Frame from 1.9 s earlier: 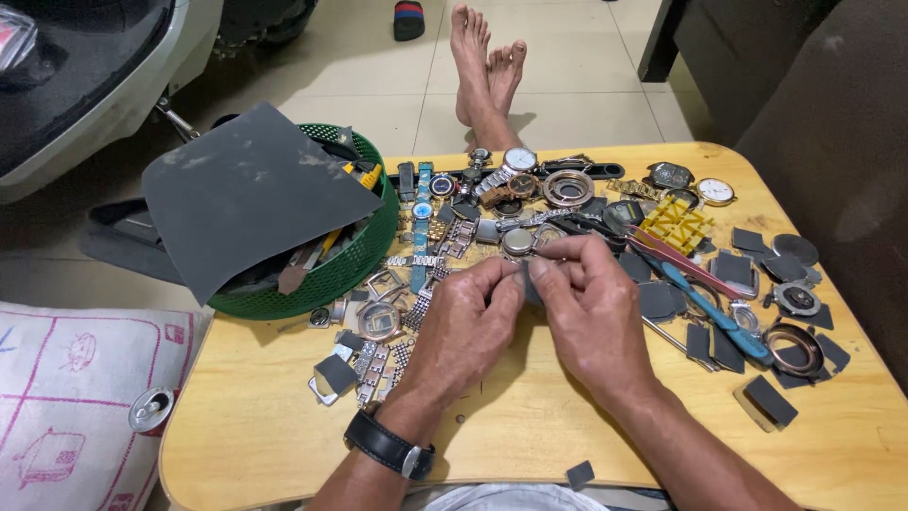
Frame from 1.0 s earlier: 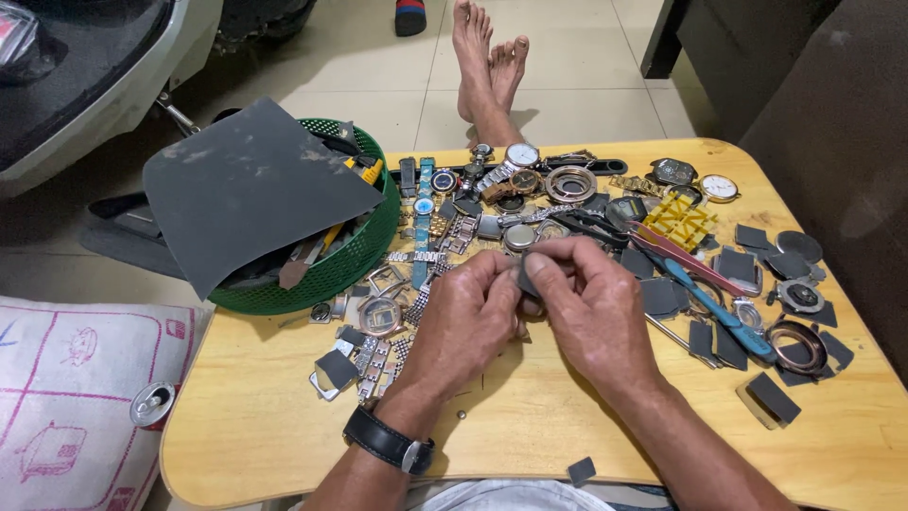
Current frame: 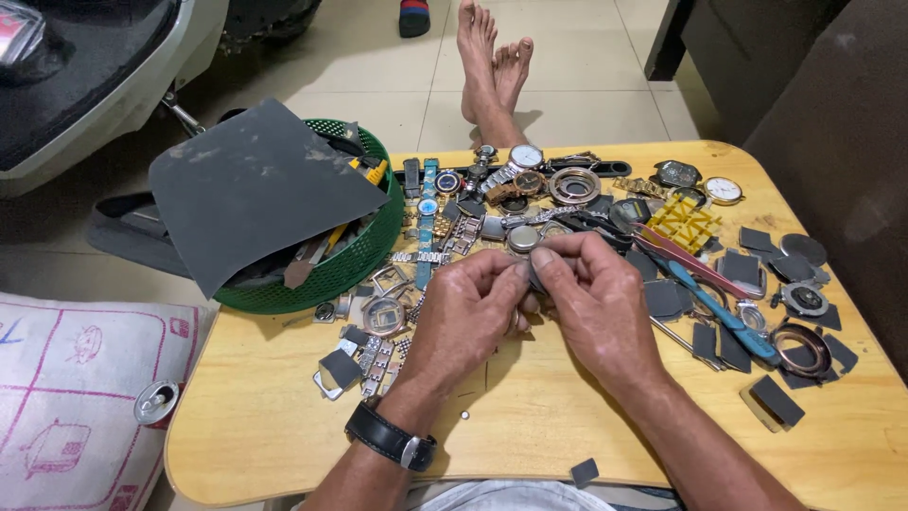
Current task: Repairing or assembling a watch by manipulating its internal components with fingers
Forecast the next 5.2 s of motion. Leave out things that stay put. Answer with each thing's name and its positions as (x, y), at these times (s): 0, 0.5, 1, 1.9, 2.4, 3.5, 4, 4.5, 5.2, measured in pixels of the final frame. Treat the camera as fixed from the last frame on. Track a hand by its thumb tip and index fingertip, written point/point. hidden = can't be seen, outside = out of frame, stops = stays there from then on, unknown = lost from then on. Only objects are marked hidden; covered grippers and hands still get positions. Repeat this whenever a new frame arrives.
wristwatch with metal link band: (522, 291) (526, 305) (517, 307) (513, 304) (516, 301) (527, 276) stops

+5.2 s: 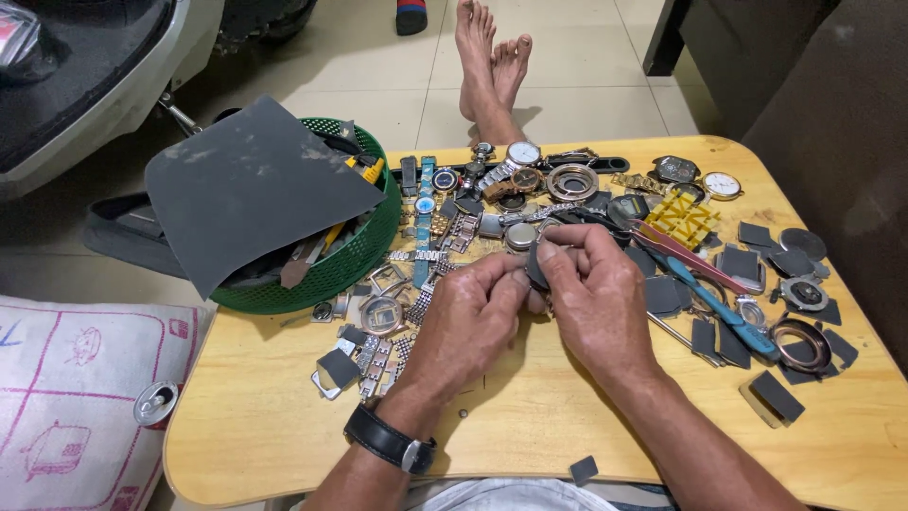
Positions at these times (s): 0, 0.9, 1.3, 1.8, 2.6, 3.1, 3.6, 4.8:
small dark gray sandpaper piece: (536, 267) (530, 274) (530, 279) (538, 267) (528, 281) (531, 278) (543, 264) (530, 289)
wristwatch with metal link band: (522, 275) (538, 259) (545, 251) hidden hidden hidden (534, 277) hidden
left hand: (516, 282)/(542, 282) (521, 291)/(545, 292) (528, 290)/(546, 305) (533, 295)/(543, 310) (514, 278)/(540, 284) (524, 282)/(545, 293) (532, 285)/(546, 299) (525, 291)/(542, 287)
right hand: (549, 252)/(547, 238) (541, 259)/(539, 240) (536, 261)/(541, 234) (554, 255)/(553, 238) (527, 267)/(518, 249) (541, 257)/(540, 235) (555, 245)/(548, 231) (513, 266)/(521, 252)

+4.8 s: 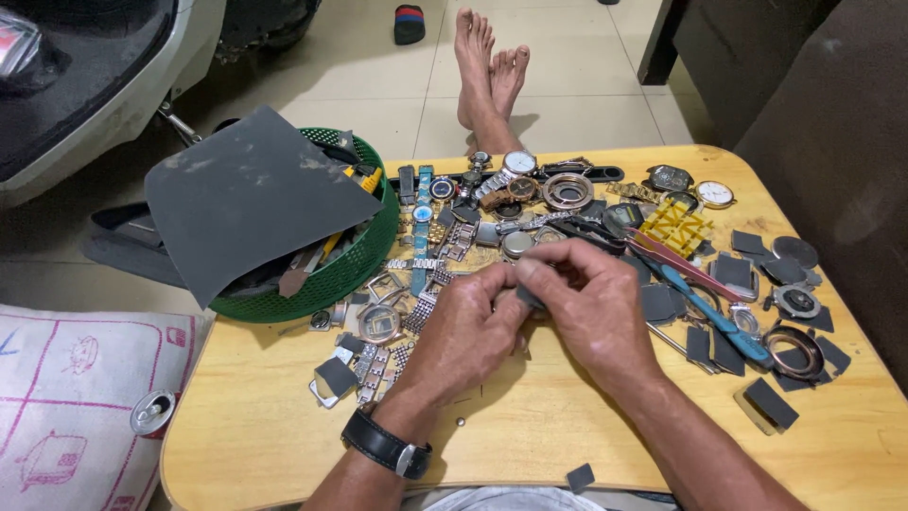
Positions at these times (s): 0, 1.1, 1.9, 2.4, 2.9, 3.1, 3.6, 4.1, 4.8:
small dark gray sandpaper piece: (528, 295) (525, 297) (541, 283) (539, 292) (536, 278) (539, 279) (538, 282) (526, 291) (536, 282)
left hand: (523, 297)/(540, 293) (517, 294)/(522, 253) (531, 294)/(509, 238) (524, 295)/(537, 278) (519, 301)/(543, 293) stops
right hand: (511, 272)/(519, 258) (511, 269)/(526, 236) (535, 250)/(545, 236) (531, 259)/(556, 235) (540, 248)/(555, 240) (542, 246)/(547, 248) (536, 249)/(540, 247) (528, 260)/(530, 258) (544, 256)/(535, 258)

